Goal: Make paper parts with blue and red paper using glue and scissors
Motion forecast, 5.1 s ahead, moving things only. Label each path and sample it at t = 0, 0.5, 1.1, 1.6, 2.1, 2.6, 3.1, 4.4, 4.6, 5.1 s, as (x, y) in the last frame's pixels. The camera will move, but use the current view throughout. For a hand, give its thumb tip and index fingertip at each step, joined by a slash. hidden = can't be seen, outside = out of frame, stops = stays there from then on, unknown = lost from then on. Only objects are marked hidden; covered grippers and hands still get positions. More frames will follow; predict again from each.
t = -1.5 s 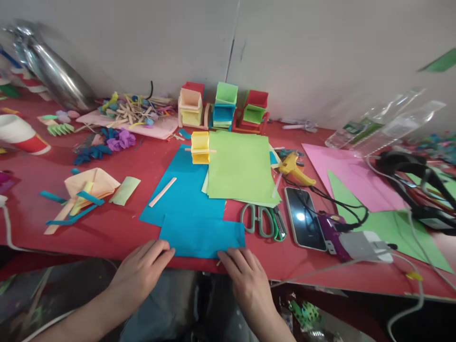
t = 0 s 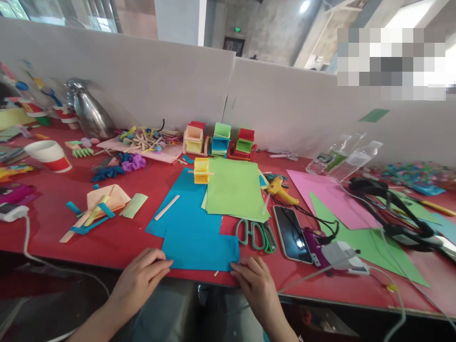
left hand: (167, 266)/(174, 264) (168, 254)/(168, 259) (180, 276)/(191, 261) (174, 262)/(182, 259) (174, 247)/(176, 247) (176, 254)/(183, 254) (183, 253)/(185, 257) (176, 254)/(182, 255) (179, 249)/(184, 248) (176, 249)/(179, 253)
right hand: (236, 268)/(229, 265) (235, 256)/(236, 263) (207, 274)/(197, 259) (234, 270)/(226, 263) (235, 254)/(232, 259) (224, 259)/(212, 251) (214, 256)/(210, 259) (224, 259)/(218, 259) (225, 254)/(220, 260) (228, 254)/(221, 255)

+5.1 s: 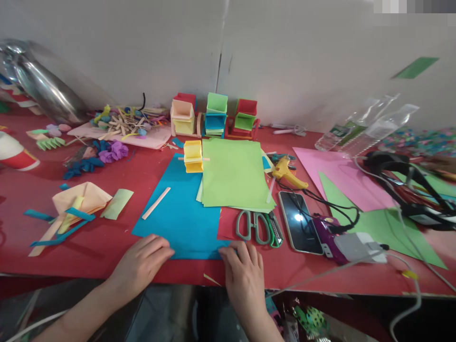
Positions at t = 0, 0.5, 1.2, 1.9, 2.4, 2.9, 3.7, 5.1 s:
folded blue paper strip: (199, 251) (205, 251) (204, 256) (204, 253) (204, 250) (202, 249) (186, 204) (176, 192)
pale pink paper stick: (156, 202) (156, 202) (156, 202) (156, 202) (156, 202) (156, 202) hidden (179, 176)
left hand: (169, 254)/(174, 256) (193, 296)/(195, 262) (170, 262)/(176, 261) (170, 257)/(177, 253) (174, 246)/(177, 245) (171, 245)/(179, 246) (174, 218)/(169, 222) (187, 182)/(186, 177)
right hand: (229, 254)/(222, 255) (211, 271)/(202, 254) (237, 263)/(232, 259) (237, 257)/(231, 255) (237, 251)/(234, 253) (234, 251)/(225, 247) (205, 205)/(201, 195) (190, 182)/(185, 179)

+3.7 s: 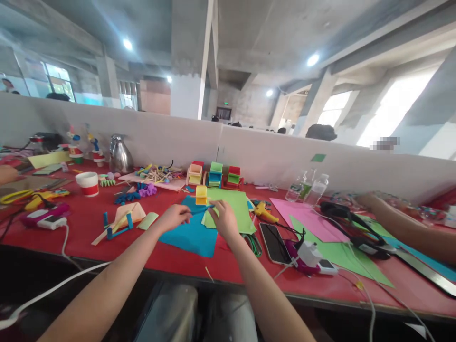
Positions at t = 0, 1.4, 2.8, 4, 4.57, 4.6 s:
folded blue paper strip: (199, 210) (190, 211) (203, 203) stops
pale pink paper stick: hidden (193, 199) (202, 225) stops
left hand: (192, 216)/(189, 219) (197, 204)/(196, 203) (203, 205)/(202, 212) stops
right hand: (209, 211)/(207, 209) (199, 205)/(196, 203) (201, 199)/(202, 199) (205, 194)/(203, 201) (201, 195)/(201, 201) (201, 196)/(201, 201)

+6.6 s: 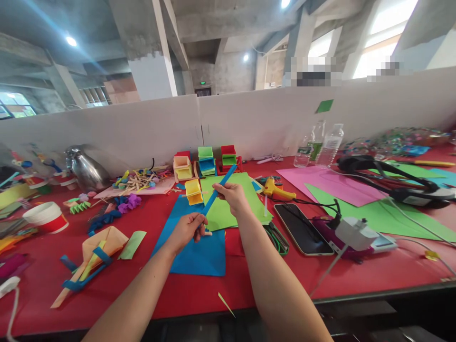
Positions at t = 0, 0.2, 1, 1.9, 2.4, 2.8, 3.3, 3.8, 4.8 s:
folded blue paper strip: (215, 195) (214, 194) (199, 206) (188, 198) (196, 214) (195, 213) (193, 212) (189, 205) (191, 213)
yellow hot glue gun: (274, 190) (274, 190) (274, 190) (274, 190) (271, 187) (263, 157) (241, 179) (226, 193) (214, 207)
left hand: (207, 213)/(207, 224) (205, 213)/(204, 224) (202, 211)/(204, 217) (192, 193)/(194, 195) (202, 205)/(204, 207) (200, 205)/(201, 204) (198, 200)/(201, 203) (198, 200)/(195, 201) (198, 202)/(199, 209)
right hand: (212, 183)/(214, 190) (211, 184)/(212, 189) (195, 202)/(202, 205) (265, 208)/(262, 206) (279, 190)/(278, 188) (264, 170)/(268, 156) (230, 183)/(228, 186) (217, 201)/(215, 203) (205, 214)/(204, 214)

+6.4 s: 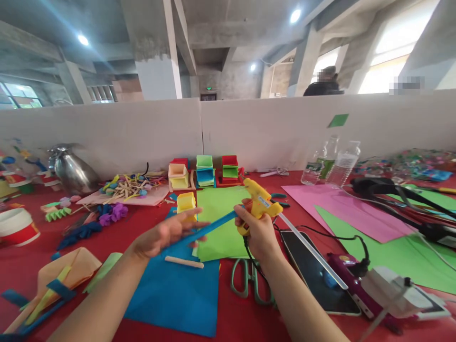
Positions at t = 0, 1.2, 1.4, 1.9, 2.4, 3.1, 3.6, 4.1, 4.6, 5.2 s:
folded blue paper strip: (196, 235) (199, 258) (199, 259) (182, 245) (181, 246) (181, 246) (180, 246) (179, 241) (174, 236) (168, 234)
yellow hot glue gun: (259, 201) (234, 210) (233, 212) (218, 223) (217, 224) (218, 224) (213, 228) (210, 232) (202, 239) (196, 248)
left hand: (171, 227)/(202, 214) (212, 240)/(214, 245) (213, 239)/(212, 247) (194, 223)/(196, 226) (193, 226)/(193, 210) (190, 230)/(191, 206) (188, 223)/(188, 208) (185, 220)/(188, 206) (178, 219)/(184, 201) (170, 215)/(173, 196)
right hand: (237, 207)/(243, 203) (214, 225)/(221, 217) (214, 224)/(219, 217) (207, 229)/(209, 238) (206, 231)/(207, 236) (206, 230)/(208, 238) (204, 235)/(205, 243) (202, 239)/(206, 250) (197, 248)/(206, 258) (192, 257)/(203, 265)

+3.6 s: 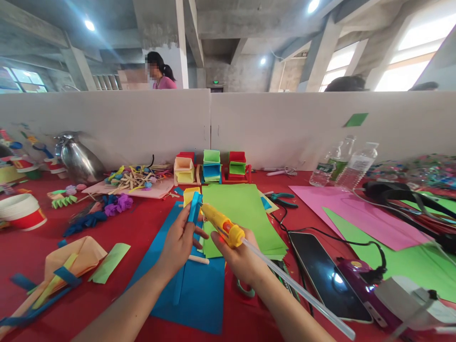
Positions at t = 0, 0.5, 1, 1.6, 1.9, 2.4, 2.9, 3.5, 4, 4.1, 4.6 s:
folded blue paper strip: (187, 241) (187, 236) (182, 231) (176, 229) (173, 226) (165, 221) (158, 217) (147, 211) (130, 207) (135, 210) (167, 227)
yellow hot glue gun: (223, 225) (219, 229) (211, 236) (205, 245) (202, 249) (198, 254) (195, 261) (193, 266) (220, 234) (235, 219) (274, 227)
left hand: (197, 218)/(196, 203) (193, 215)/(196, 201) (187, 214)/(193, 196) (179, 209)/(181, 190) (175, 207)/(176, 186) (166, 203)/(166, 181) (159, 201)/(154, 176) (147, 195)/(142, 174) (127, 193)/(121, 174) (130, 193)/(126, 176) (167, 206)/(169, 184)
right hand: (214, 232)/(214, 240) (211, 236)/(215, 247) (206, 245)/(215, 255) (201, 253)/(212, 262) (198, 257)/(211, 266) (196, 265)/(208, 270) (195, 272)/(206, 277) (196, 279)/(204, 282) (222, 243)/(223, 241) (241, 231)/(239, 225) (285, 234)/(282, 226)

